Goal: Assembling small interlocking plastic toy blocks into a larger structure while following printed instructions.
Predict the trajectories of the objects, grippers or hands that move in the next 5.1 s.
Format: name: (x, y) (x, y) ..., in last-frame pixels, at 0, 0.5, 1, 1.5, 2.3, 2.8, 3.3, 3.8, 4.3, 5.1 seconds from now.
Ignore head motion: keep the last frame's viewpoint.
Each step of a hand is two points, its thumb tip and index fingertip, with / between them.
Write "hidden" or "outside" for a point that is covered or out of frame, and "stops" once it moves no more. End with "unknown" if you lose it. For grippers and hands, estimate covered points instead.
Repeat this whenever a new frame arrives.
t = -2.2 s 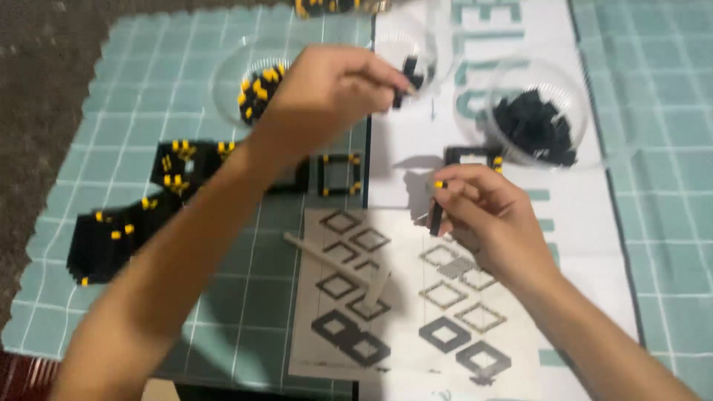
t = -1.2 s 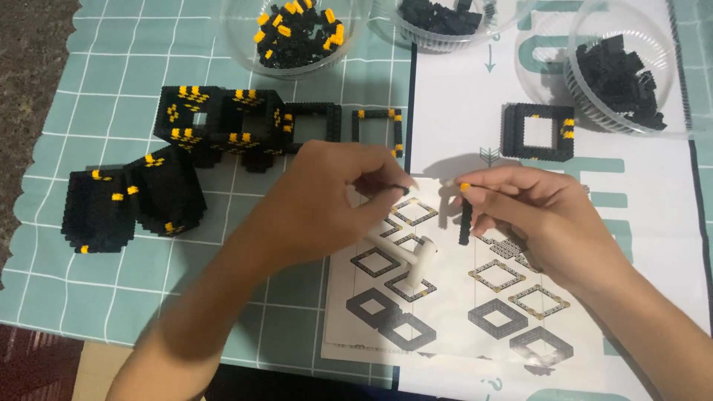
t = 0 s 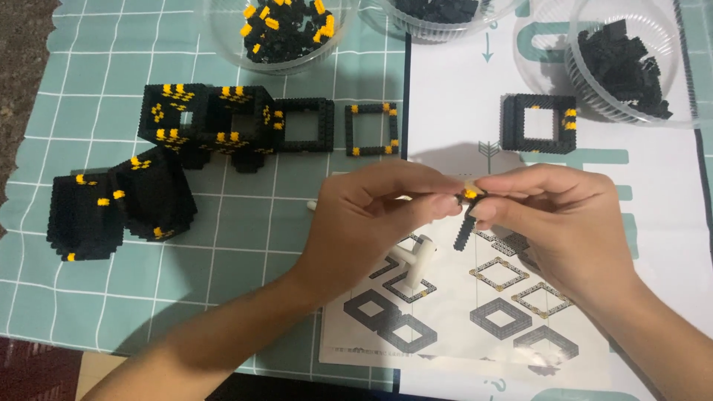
white toy hammer: (401, 254) (401, 254) (401, 254) (401, 254) (401, 254) (401, 254) (401, 254) (401, 253) (429, 201) (438, 206)
small black block: (459, 197) (457, 198) (458, 198) (456, 198) (456, 198) (455, 199) (443, 201) (440, 211) hidden hidden
left hand: (449, 207)/(455, 184) (447, 206)/(454, 187) (448, 206)/(454, 187) (449, 205)/(454, 193) (448, 205)/(452, 198) (449, 206)/(451, 193) (425, 209)/(421, 152) (385, 251)/(397, 245) (381, 216)/(401, 201) (391, 201)/(436, 192)
right hand: (480, 211)/(483, 185) (475, 215)/(480, 191) (476, 216)/(481, 192) (475, 217)/(481, 192) (473, 217)/(478, 193) (471, 217)/(476, 195) (463, 212)/(462, 188) (458, 245)/(454, 201) (464, 251)/(451, 199) (460, 255)/(448, 201)

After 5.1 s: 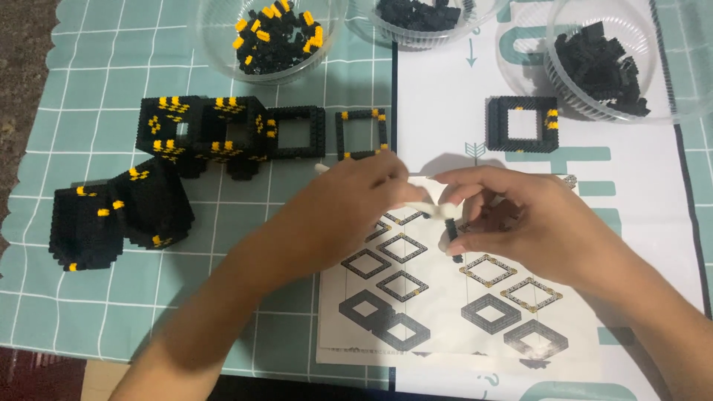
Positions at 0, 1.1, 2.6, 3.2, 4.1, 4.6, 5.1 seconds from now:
white toy hammer: (427, 207) (454, 210) (417, 226) (407, 269) stops
black block strip with yellow tip: (452, 234) (450, 237) (456, 238) (445, 240) (461, 250) stops
small black block: hidden hidden hidden (433, 214) (443, 224) stops
small black block: hidden hidden hidden (369, 222) (412, 222) (437, 223) (433, 219)
left hand: (382, 204)/(424, 195) (412, 204)/(449, 194) (389, 219)/(413, 214) (356, 227)/(366, 205) (421, 210)/(423, 222) (422, 215)/(428, 223) (422, 216)/(422, 226)
right hand: (451, 254)/(438, 203) (461, 278)/(436, 160) (458, 276)/(430, 180) (459, 248)/(441, 192) (463, 226)/(451, 216) (464, 226)/(454, 213) (465, 227)/(456, 220)

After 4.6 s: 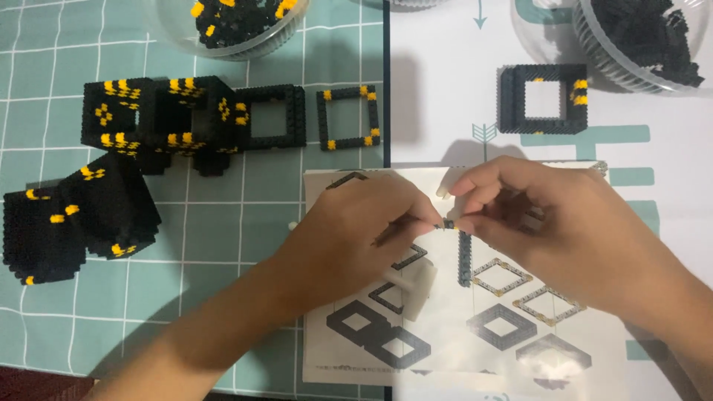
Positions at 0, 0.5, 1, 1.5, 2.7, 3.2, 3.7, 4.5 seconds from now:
white toy hammer: (408, 284) (408, 284) (408, 284) (408, 284) (415, 208) (446, 215) (451, 205) (469, 227)
left hand: (418, 215)/(425, 226) (418, 216)/(417, 231) (415, 213)/(417, 231) (417, 213)/(422, 231) (395, 216)/(416, 198) (400, 225)/(439, 213) (410, 219)/(443, 198) (428, 232)/(457, 216)
right hand: (469, 223)/(457, 208) (470, 224)/(460, 216) (468, 224)/(455, 213) (467, 224)/(451, 207) (465, 221)/(450, 201) (463, 223)/(447, 202) (480, 289)/(448, 205) (477, 281)/(444, 191)

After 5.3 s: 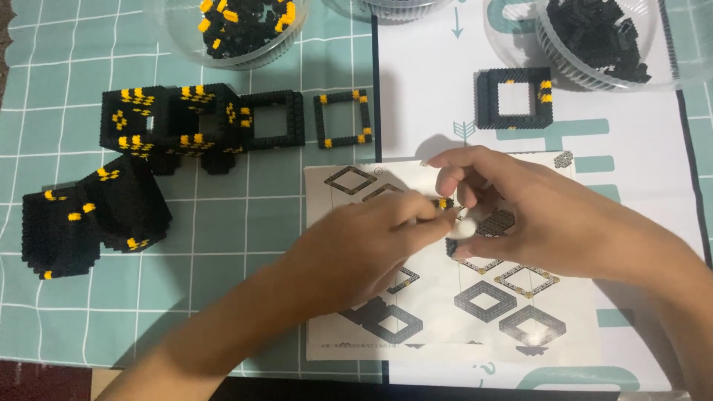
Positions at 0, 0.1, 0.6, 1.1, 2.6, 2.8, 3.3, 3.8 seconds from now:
white toy hammer: (453, 226) (455, 223) (416, 180) (417, 188) (324, 273) (292, 263) stops
left hand: (410, 232)/(448, 221) (411, 232)/(446, 214) (379, 199)/(405, 192) (380, 203)/(422, 187) (318, 249)/(319, 230) (274, 180)/(277, 155) (361, 238)/(372, 232) (389, 237)/(395, 227)
right hand: (461, 255)/(445, 201) (461, 255)/(437, 195) (462, 257)/(440, 198) (462, 257)/(440, 199) (458, 266)/(438, 206) (454, 268)/(432, 203) (430, 218)/(422, 206) (434, 214)/(421, 205)

